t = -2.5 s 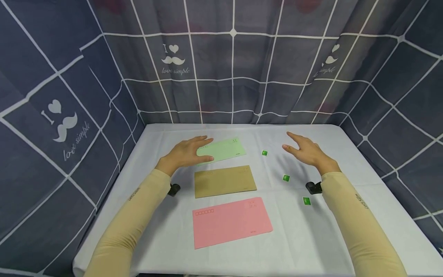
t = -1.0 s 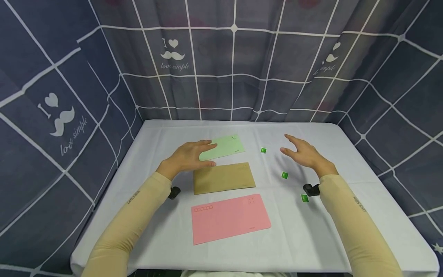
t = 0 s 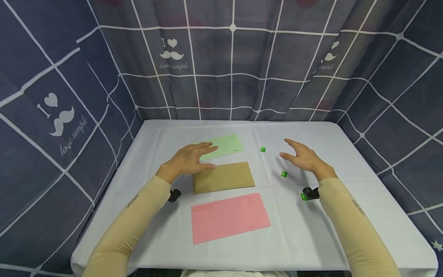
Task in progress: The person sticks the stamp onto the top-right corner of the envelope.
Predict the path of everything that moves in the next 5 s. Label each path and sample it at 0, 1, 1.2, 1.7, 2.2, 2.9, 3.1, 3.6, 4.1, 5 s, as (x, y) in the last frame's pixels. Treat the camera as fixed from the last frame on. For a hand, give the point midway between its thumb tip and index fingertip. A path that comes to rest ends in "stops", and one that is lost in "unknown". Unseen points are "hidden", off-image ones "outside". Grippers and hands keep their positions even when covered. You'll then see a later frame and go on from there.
left hand: (214, 158) (215, 163) (214, 164) (214, 166) (212, 172) (213, 179) (215, 180) (216, 187) (217, 192) (215, 199)

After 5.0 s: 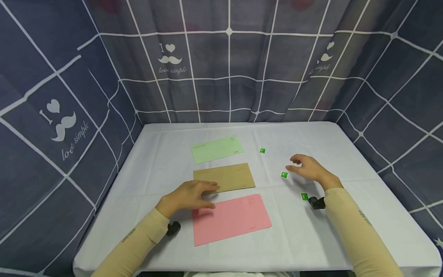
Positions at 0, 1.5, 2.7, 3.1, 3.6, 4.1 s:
left hand: (215, 200) (216, 212) stops
right hand: (288, 164) (287, 170) (289, 174) (291, 176) (295, 182) (297, 186)

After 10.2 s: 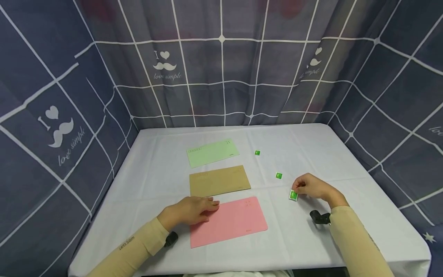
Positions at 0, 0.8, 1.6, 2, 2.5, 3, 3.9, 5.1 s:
green postage stamp: (293, 195) (284, 191) (281, 191) (279, 191) (276, 191) (273, 192) (270, 192) (265, 194)
right hand: (295, 194) (286, 189) (281, 189) (279, 189) (277, 190) (274, 190) (271, 190) (265, 193)

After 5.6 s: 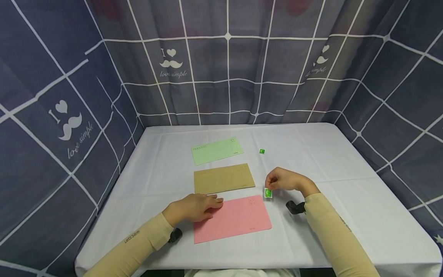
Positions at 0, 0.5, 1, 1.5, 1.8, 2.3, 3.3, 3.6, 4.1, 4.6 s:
green postage stamp: (268, 193) (266, 193) (262, 194) (260, 194) (259, 194) (259, 194) (256, 194) (255, 195) stops
right hand: (268, 192) (266, 192) (262, 192) (260, 192) (259, 192) (260, 192) (256, 192) (255, 193) (253, 193) (251, 194)

